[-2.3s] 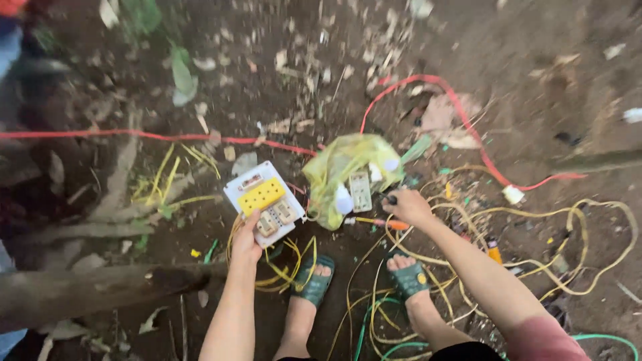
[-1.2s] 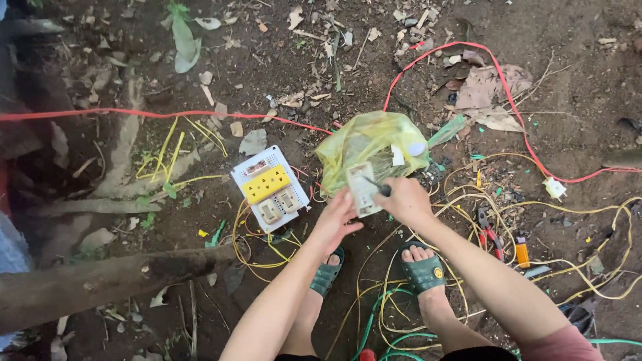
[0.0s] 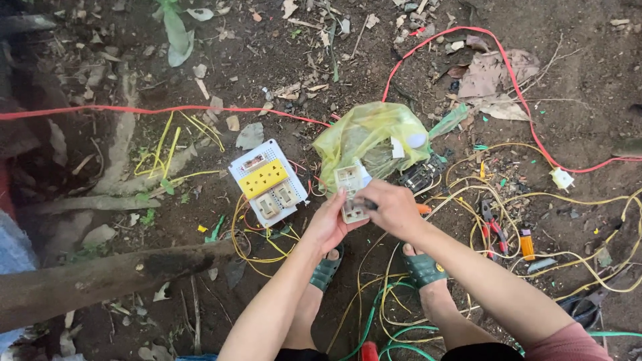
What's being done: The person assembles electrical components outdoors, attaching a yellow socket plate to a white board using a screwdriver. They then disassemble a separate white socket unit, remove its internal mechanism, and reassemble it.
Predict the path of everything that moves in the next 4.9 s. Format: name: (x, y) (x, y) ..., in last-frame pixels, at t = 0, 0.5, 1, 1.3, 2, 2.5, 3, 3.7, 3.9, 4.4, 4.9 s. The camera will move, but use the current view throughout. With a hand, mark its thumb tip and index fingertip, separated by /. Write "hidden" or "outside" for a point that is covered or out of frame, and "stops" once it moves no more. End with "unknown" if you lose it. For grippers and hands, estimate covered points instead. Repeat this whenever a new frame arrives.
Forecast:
white socket cover plate: (352, 194) (345, 189) (360, 159) (378, 156) (348, 171) (348, 196) (366, 230) (373, 255) (372, 256) (366, 251) (366, 252)
black-handled screwdriver: (368, 204) (402, 159) (384, 183) (384, 178) (385, 165) (389, 179) (404, 220) (414, 237) (411, 238) (415, 255) (415, 264)
left hand: (341, 189)/(354, 188) (338, 184)/(349, 184) (373, 170)/(355, 154) (385, 178)/(364, 142) (359, 191)/(335, 157) (354, 218)/(335, 184) (368, 244)/(364, 223) (366, 254)/(370, 241) (364, 254)/(367, 241) (373, 263)/(375, 267) (374, 262)/(375, 266)
right hand: (363, 209)/(359, 200) (393, 166)/(394, 166) (379, 154)/(373, 155) (379, 148)/(371, 153) (381, 145)/(382, 150) (369, 181)/(365, 175) (379, 232)/(375, 216) (389, 248)/(386, 234) (386, 250)/(384, 235) (391, 262)/(385, 249) (388, 262)/(386, 250)

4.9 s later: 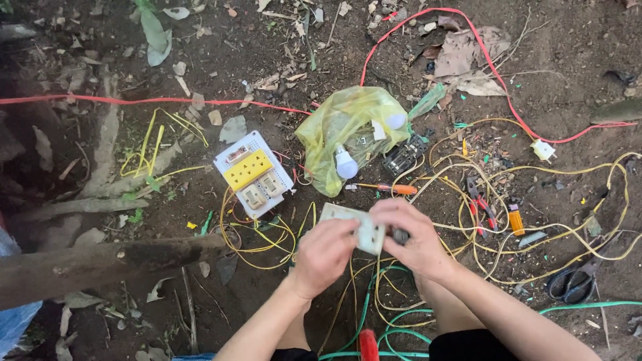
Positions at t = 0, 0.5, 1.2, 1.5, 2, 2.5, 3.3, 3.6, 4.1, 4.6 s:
white socket cover plate: (353, 228) (336, 209) (336, 206) (337, 205) (329, 205) (336, 206) (331, 209) stops
black-handled screwdriver: (399, 236) (375, 223) (379, 239) (370, 229) (354, 218) (364, 224) (362, 221) (378, 243) (375, 240) (368, 224)
left hand: (357, 236)/(358, 239) (336, 221)/(324, 201) (336, 225)/(332, 208) (337, 226)/(333, 209) (332, 223)/(328, 205) (335, 226)/(333, 210) stops
right hand: (374, 236)/(369, 223) (382, 235)/(368, 206) (380, 235)/(362, 224) (374, 237)/(361, 217) (367, 230)/(356, 211) (369, 233)/(368, 216) (368, 232)/(367, 212) (369, 231)/(360, 240) (371, 230)/(362, 238) (375, 228)/(372, 225)

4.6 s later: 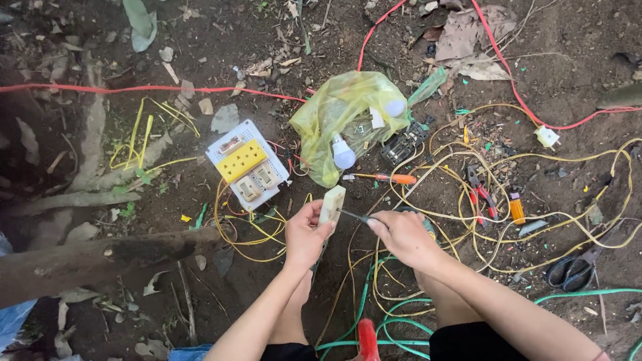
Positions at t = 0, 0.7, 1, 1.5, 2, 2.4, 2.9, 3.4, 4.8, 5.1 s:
white socket cover plate: (331, 210) (332, 212) (332, 212) (315, 201) (312, 201) (313, 203) (313, 204) (325, 212) (350, 217) (352, 216)
black-handled screwdriver: (367, 220) (367, 220) (371, 217) (384, 195) (359, 182) (358, 184) (379, 145) (421, 160) (372, 253) (371, 257)
left hand: (333, 224)/(327, 205) (335, 225)/(327, 204) (335, 224)/(327, 203) (317, 210)/(306, 190) (315, 211)/(303, 189) (315, 212)/(304, 192) (317, 213)/(305, 192) (318, 208)/(316, 197) (338, 209)/(344, 200) (344, 209)/(348, 190)
right hand: (374, 224)/(371, 221) (368, 229)/(370, 213) (374, 228)/(373, 211) (379, 202)/(379, 194) (363, 191)/(366, 185) (365, 194)/(369, 189) (370, 148)/(373, 139) (410, 167)/(411, 161) (371, 239)/(375, 236) (370, 243)/(372, 241)

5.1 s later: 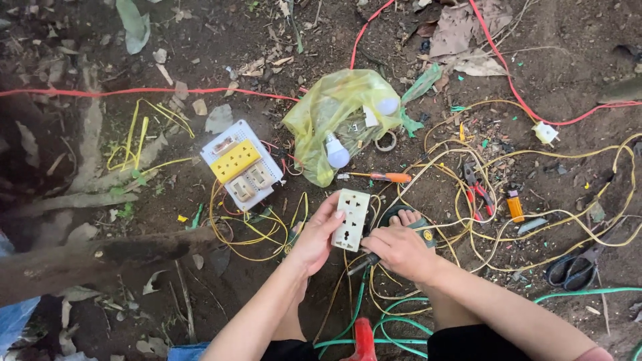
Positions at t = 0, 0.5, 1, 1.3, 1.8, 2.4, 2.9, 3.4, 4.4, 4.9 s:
white socket cover plate: (350, 220) (352, 221) (356, 221) (358, 221) (380, 206) (371, 224) (383, 219) (372, 226) (372, 226) (371, 234)
black socket base with metal contacts: hidden (365, 225) (352, 221) (344, 218) (351, 216) (353, 220) (356, 218) (356, 221) (354, 223) (356, 229)
black-handled screwdriver: (368, 261) (370, 263) (371, 225) (372, 200) (412, 205) (395, 214) (409, 212) (395, 215) (402, 221) (399, 207)
left hand: (342, 213)/(346, 194) (351, 221)/(344, 191) (358, 226)/(347, 189) (366, 229)/(350, 186) (343, 212)/(342, 191) (350, 214)/(355, 203) (347, 211)/(356, 203) (352, 214)/(361, 205) (373, 242)/(363, 209) (369, 250)/(364, 214)
right hand: (367, 247)/(369, 245) (367, 250)/(368, 248) (361, 254)/(370, 209) (355, 253)/(374, 201) (378, 246)/(408, 173) (376, 254)/(395, 190) (384, 253)/(406, 182) (378, 258)/(392, 193) (374, 264)/(390, 189) (378, 220)/(384, 209)

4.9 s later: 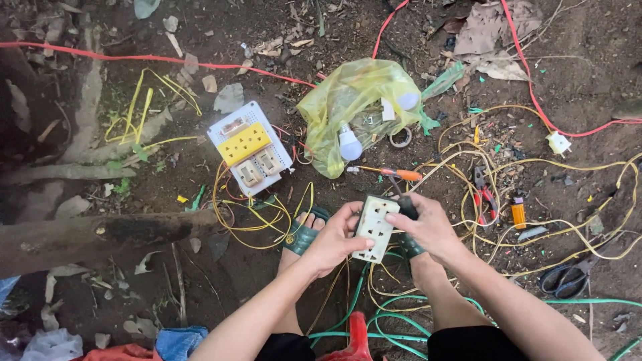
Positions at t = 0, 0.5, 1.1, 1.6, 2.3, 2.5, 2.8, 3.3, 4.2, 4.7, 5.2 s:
white socket cover plate: (375, 230) (357, 230) (344, 234) (344, 236) (342, 237) (341, 238) (344, 240) (341, 237) (339, 230) (337, 226) (361, 225)
black socket base with metal contacts: (365, 225) (349, 227) hidden hidden hidden hidden hidden hidden hidden hidden hidden
black-handled screwdriver: (406, 205) (400, 194) (341, 166) (369, 147) (385, 126) (360, 154) (338, 180) (346, 151) (374, 156) (389, 151) (421, 211)
white light bulb: (349, 144) (349, 144) (349, 144) (350, 145) (371, 127) stops
left hand: (372, 246)/(369, 208) (363, 250)/(357, 213) (350, 253)/(344, 215) (348, 258)/(345, 219) (345, 258)/(344, 220) (343, 259)/(343, 221) (344, 262)/(346, 224) (342, 259)/(344, 220) (342, 254)/(336, 210) (343, 247)/(336, 207) (368, 247)/(363, 206)
right hand: (384, 216)/(390, 205) (379, 198)/(384, 175) (344, 174)/(347, 166) (357, 159)/(373, 138) (375, 142)/(388, 115) (361, 162)/(362, 151) (346, 188)/(335, 167) (355, 156)/(355, 150) (365, 163)/(372, 161) (374, 159)/(371, 159) (399, 214)/(401, 209)

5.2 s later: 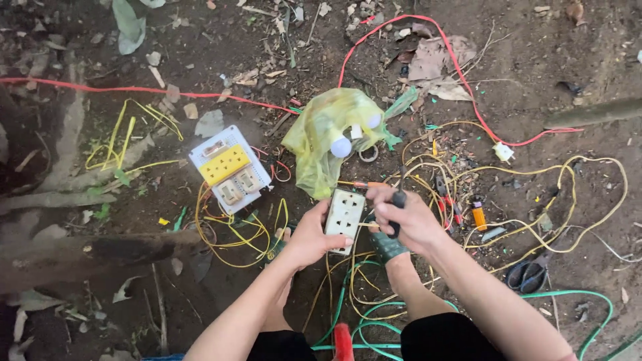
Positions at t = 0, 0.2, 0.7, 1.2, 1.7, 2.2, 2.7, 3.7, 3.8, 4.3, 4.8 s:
white socket cover plate: (344, 222) (354, 224) (358, 222) (360, 222) (362, 221) (364, 222) (361, 230) (336, 214) stops
black socket base with metal contacts: hidden (345, 219) (347, 216) (349, 215) (351, 211) (353, 213) (360, 214) (329, 197) stops
black-handled screwdriver: (397, 203) (410, 214) (392, 223) (389, 222) (393, 218) (395, 207) (387, 218) (369, 223) stops
left hand: (352, 241)/(344, 204) (364, 248)/(351, 203) (368, 250)/(354, 202) (370, 249)/(351, 202) (370, 249)/(352, 202) (370, 250)/(356, 199) (371, 255)/(367, 208) (343, 227)/(335, 206) stops
right hand: (377, 207)/(379, 202) (382, 225)/(382, 218) (367, 223)/(366, 219) (367, 221)/(367, 218) (368, 222)/(370, 218) (377, 213)/(377, 192) (365, 235)/(365, 217) (377, 236)/(369, 211) stops

